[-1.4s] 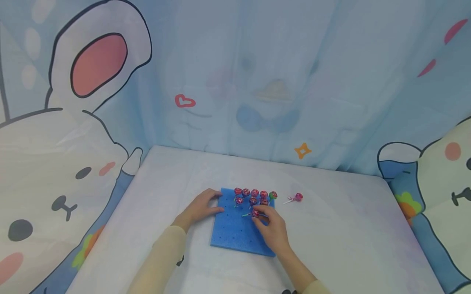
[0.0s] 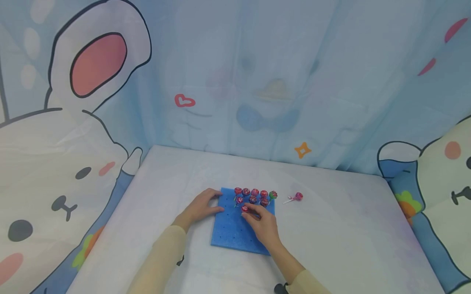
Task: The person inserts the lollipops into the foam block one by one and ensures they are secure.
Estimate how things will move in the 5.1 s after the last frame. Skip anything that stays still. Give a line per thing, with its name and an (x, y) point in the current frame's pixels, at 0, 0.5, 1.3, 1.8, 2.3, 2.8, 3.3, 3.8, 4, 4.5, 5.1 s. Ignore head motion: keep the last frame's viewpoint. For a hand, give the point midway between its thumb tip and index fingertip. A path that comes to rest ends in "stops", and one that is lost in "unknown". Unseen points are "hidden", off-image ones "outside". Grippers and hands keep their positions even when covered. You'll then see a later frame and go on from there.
right hand: (256, 208) (258, 208) (266, 207) (283, 204) (305, 196) (310, 193) (314, 193) (316, 195) (316, 195) (313, 193) (311, 193)

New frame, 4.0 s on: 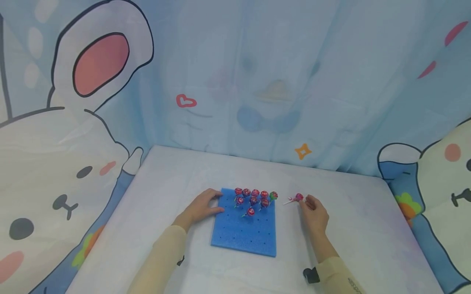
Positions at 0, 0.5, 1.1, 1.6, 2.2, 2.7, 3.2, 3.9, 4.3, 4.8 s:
pink wrapped lollipop: (299, 197) (299, 197) (299, 197) (299, 196) (301, 197) (295, 199) (286, 204) (278, 208) (274, 210) (271, 212)
right hand: (316, 196) (313, 194) (311, 194) (311, 193) (313, 194) (305, 196) (296, 201) (289, 204) (285, 206) (282, 208)

